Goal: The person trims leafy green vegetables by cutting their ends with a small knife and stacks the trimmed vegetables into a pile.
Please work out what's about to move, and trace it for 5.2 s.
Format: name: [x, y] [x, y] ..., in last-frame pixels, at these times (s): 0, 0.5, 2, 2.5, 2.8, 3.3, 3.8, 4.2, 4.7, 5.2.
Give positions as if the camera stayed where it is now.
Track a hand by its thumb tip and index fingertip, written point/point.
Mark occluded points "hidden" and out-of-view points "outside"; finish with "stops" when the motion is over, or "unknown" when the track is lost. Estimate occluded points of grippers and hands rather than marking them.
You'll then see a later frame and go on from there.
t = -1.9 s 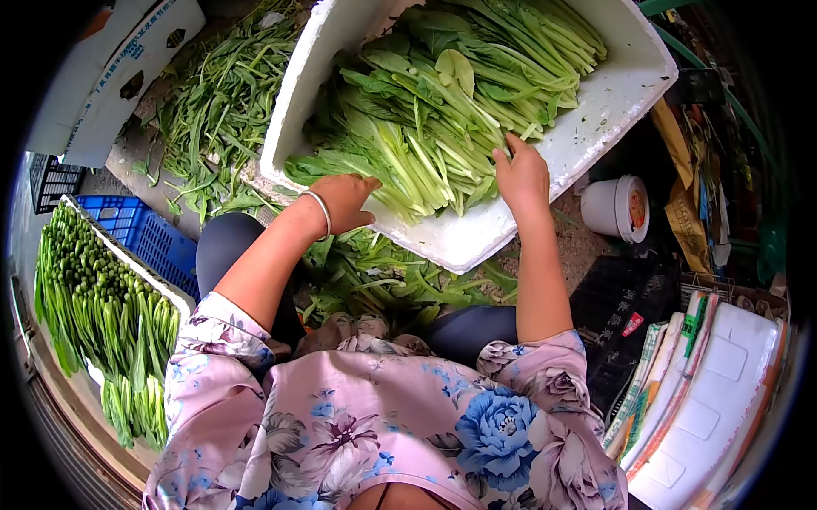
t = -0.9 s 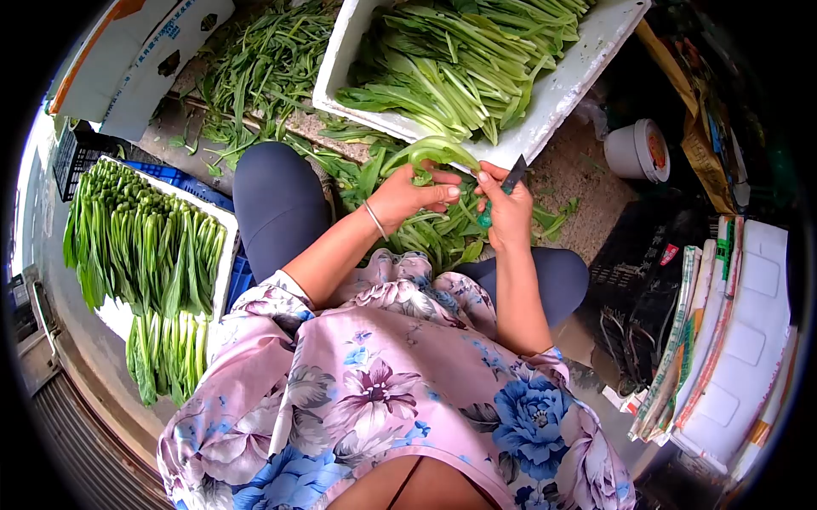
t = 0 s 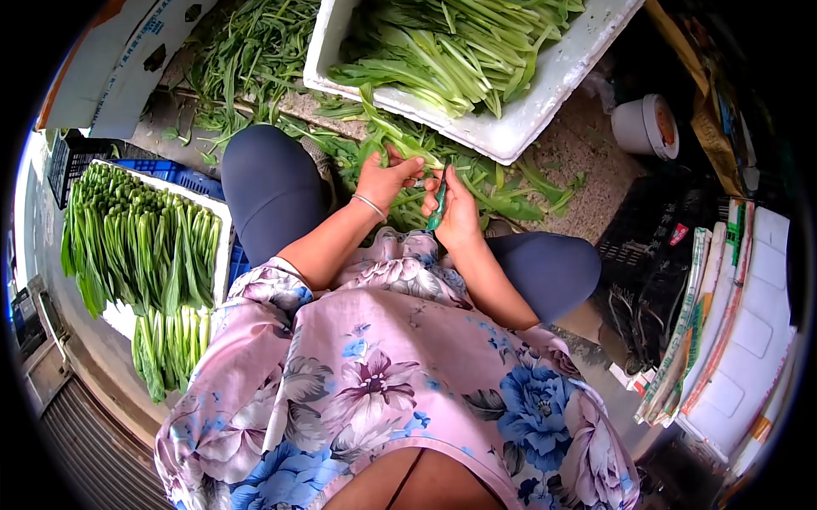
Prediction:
small green-handled knife: [439, 201] [446, 218] hidden hidden hidden hidden hidden hidden hidden hidden
bunch of leafy greens: [398, 143] [399, 135] [438, 116] [438, 107] stops
left hand: [419, 160]/[405, 160] [422, 168]/[413, 166] [450, 141]/[452, 127] [453, 130]/[454, 118] [456, 131]/[458, 118] [457, 128]/[457, 117] stops
right hand: [456, 168]/[433, 172] [449, 178]/[438, 193] [664, 6]/[666, 10] [685, 12]/[684, 17] [683, 21]/[681, 25] [675, 15]/[677, 18] [670, 11]/[673, 14] [674, 6]/[673, 10] [680, 15]/[678, 19] [675, 18]/[677, 20]

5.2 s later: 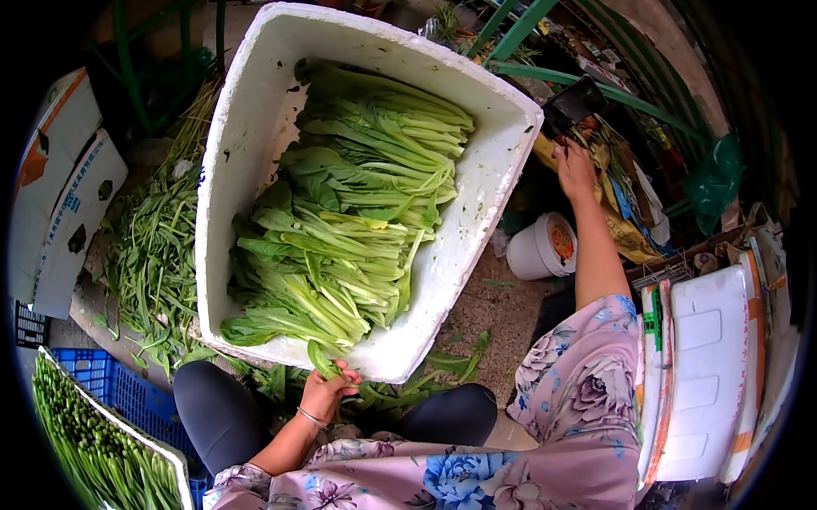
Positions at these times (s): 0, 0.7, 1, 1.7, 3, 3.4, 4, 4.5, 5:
small green-handled knife: hidden [495, 299] [386, 261] hidden [367, 378] [349, 344] [368, 427] [355, 454] [356, 453]
bunch of leafy greens: [324, 361] [323, 368] [320, 376] [298, 417] [276, 418] [280, 415] [285, 418] [281, 421] [274, 411]
leafy green stalk: hidden hidden [336, 247] [303, 390] [274, 414] hidden hidden hidden hidden
leafy green stalk: hidden hidden hidden hidden hidden [309, 323] [299, 391] [286, 408] [283, 405]
left hand: [348, 379]/[345, 366] [347, 386]/[347, 374] [346, 397]/[345, 384] [327, 422]/[328, 409] [303, 415]/[304, 412] [299, 413]/[297, 397] [308, 422]/[306, 400] [310, 430]/[309, 416] [306, 426]/[305, 415]
right hand: [559, 149]/[562, 145] [483, 276]/[475, 265] [387, 262]/[391, 250] [369, 438]/[374, 431] [354, 379]/[359, 368] [344, 351]/[351, 342] [352, 421]/[350, 417] [360, 434]/[336, 438] [340, 431]/[336, 430]

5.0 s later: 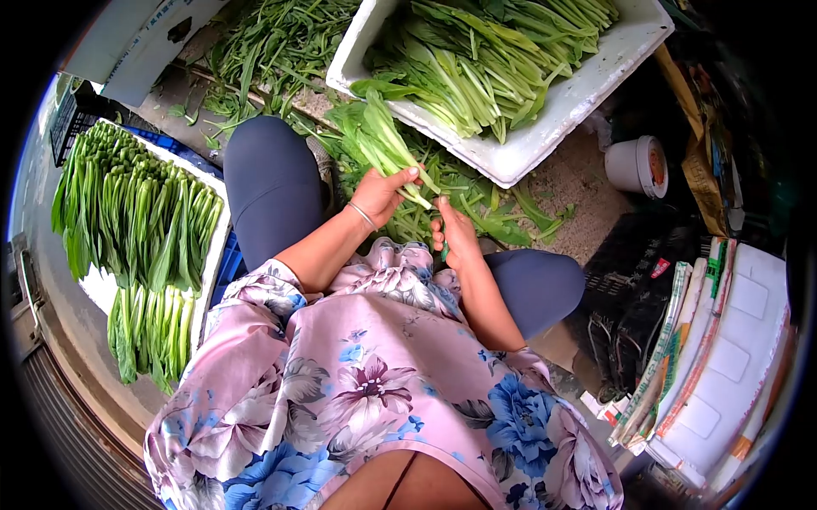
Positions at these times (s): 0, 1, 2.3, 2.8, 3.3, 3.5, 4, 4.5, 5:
small green-handled knife: [443, 235] hidden [528, 53] [556, 63] [552, 82] [552, 131] [506, 219] [476, 228] [467, 229]
bunch of leafy greens: [386, 148] [390, 141] [367, 130] [369, 129] [377, 132] [389, 143] [405, 161] [410, 173] [402, 174]
broad-leaved green stalk: hidden hidden hidden hidden [480, 53] [456, 79] [422, 142] [423, 159] [417, 157]
left hand: [414, 172]/[416, 163] [426, 171]/[428, 152] [404, 156]/[399, 142] [412, 155]/[408, 143] [418, 162]/[414, 148] [427, 168]/[424, 156] [441, 171]/[449, 167] [439, 187]/[447, 181] [434, 186]/[443, 179]
right hand: [440, 200]/[431, 203] [502, 57]/[508, 46] [516, 53]/[517, 48] [550, 61]/[557, 59] [536, 80]/[543, 74] [524, 113]/[531, 108] [476, 212]/[486, 200] [498, 209]/[480, 198] [484, 201]/[471, 190]

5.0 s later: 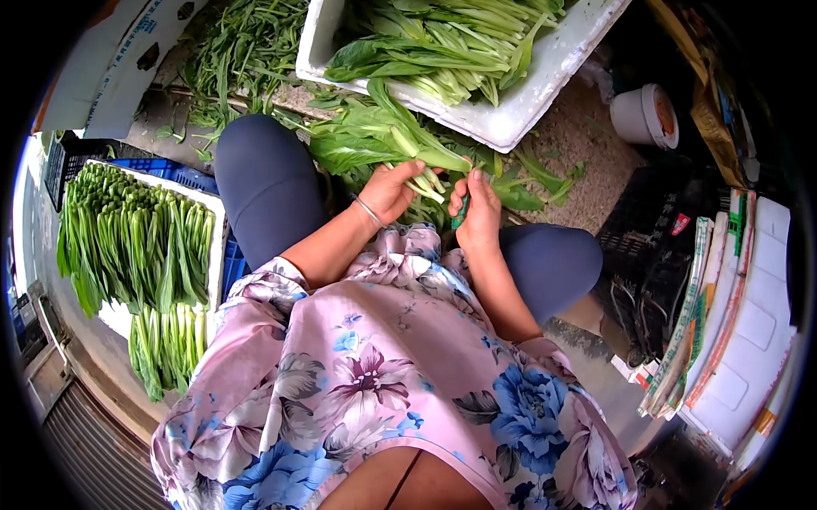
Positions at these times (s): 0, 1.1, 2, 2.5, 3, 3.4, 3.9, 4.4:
small green-handled knife: [463, 204] [470, 209] [514, 178] [487, 148] [505, 98] [492, 188] [464, 213] [454, 210]
bunch of leafy greens: [386, 156] [387, 158] [390, 153] [364, 144] [353, 136] [370, 150] [371, 156] [371, 149]
broad-leaved green stalk: [398, 135] [387, 136] [442, 61] [361, 137] hidden hidden hidden hidden
leafy green stalk: hidden hidden hidden [416, 65] [421, 61] [392, 128] [395, 141] [389, 138]
left hand: [421, 163]/[431, 153] [425, 164]/[421, 153] [424, 171]/[422, 162] [416, 159]/[416, 150] [406, 150]/[399, 142] [422, 161]/[437, 155] [418, 158]/[425, 158] [417, 156]/[424, 156]
right hand: [478, 171]/[463, 162] [472, 182]/[470, 183] [503, 154]/[497, 147] [461, 149]/[461, 145] [501, 69]/[497, 75] [471, 179]/[479, 163] [483, 191]/[461, 179] [468, 184]/[452, 181]

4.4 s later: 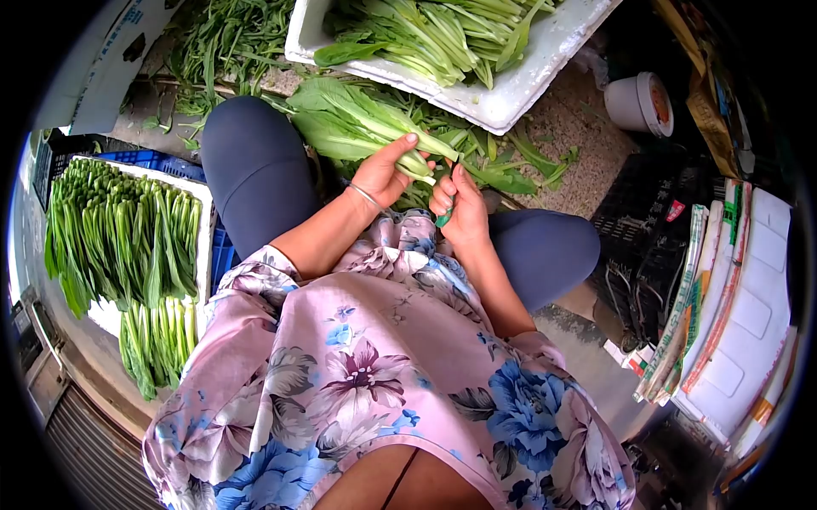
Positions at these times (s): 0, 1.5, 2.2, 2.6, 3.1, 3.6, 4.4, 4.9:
small green-handled knife: [449, 191] [461, 46] [495, 107] [487, 116] [491, 118] [477, 145] [435, 193] [469, 138]
bunch of leafy greens: [364, 130] [343, 105] [345, 109] [346, 108] [351, 113] [360, 122] [348, 124] [346, 119]
leafy green stalk: [383, 117] [345, 94] hidden hidden hidden hidden hidden hidden
broad-leaved green stalk: hidden [416, 21] [434, 20] [443, 4] [413, 44] [365, 90] [348, 111] [345, 105]
left hand: [412, 136]/[418, 137] [393, 120]/[393, 109] [394, 127]/[394, 113] [396, 132]/[396, 115] [398, 133]/[396, 116] [406, 133]/[422, 123] [388, 128]/[392, 129] [385, 127]/[396, 125]
right hand: [464, 165]/[448, 162] [447, 52]/[463, 51] [490, 67]/[482, 77] [492, 74]/[469, 76] [478, 96]/[478, 90] [458, 149]/[451, 142] [433, 154]/[427, 160] [471, 107]/[461, 114]

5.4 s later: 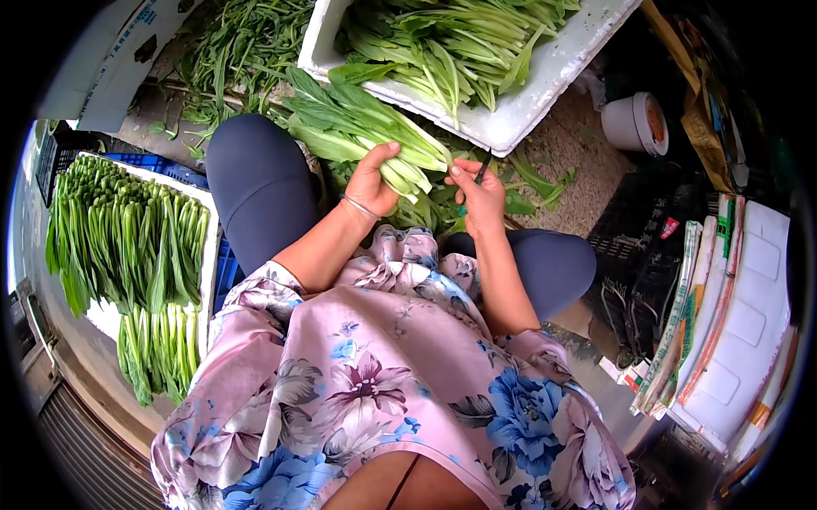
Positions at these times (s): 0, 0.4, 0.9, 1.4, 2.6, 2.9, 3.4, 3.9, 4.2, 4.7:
small green-handled knife: [480, 176] [443, 201] [448, 213] [451, 164] [463, 167] [440, 206] [458, 176] [479, 83] [501, 112] [505, 112]
left hand: [396, 144]/[413, 137] [390, 143]/[412, 138] [393, 147]/[404, 144] [394, 151]/[403, 148] [390, 148]/[407, 137] [385, 145]/[403, 134] [389, 147]/[404, 136] [385, 145]/[397, 132] [392, 148]/[403, 130] [390, 151]/[405, 134]
right hand: [454, 169]/[455, 163] [462, 173]/[438, 169] [455, 175]/[442, 182] [433, 157]/[434, 157] [438, 166]/[443, 154] [448, 175]/[434, 162] [443, 176]/[448, 189] [465, 86]/[472, 83] [493, 76]/[491, 81] [448, 158]/[452, 158]

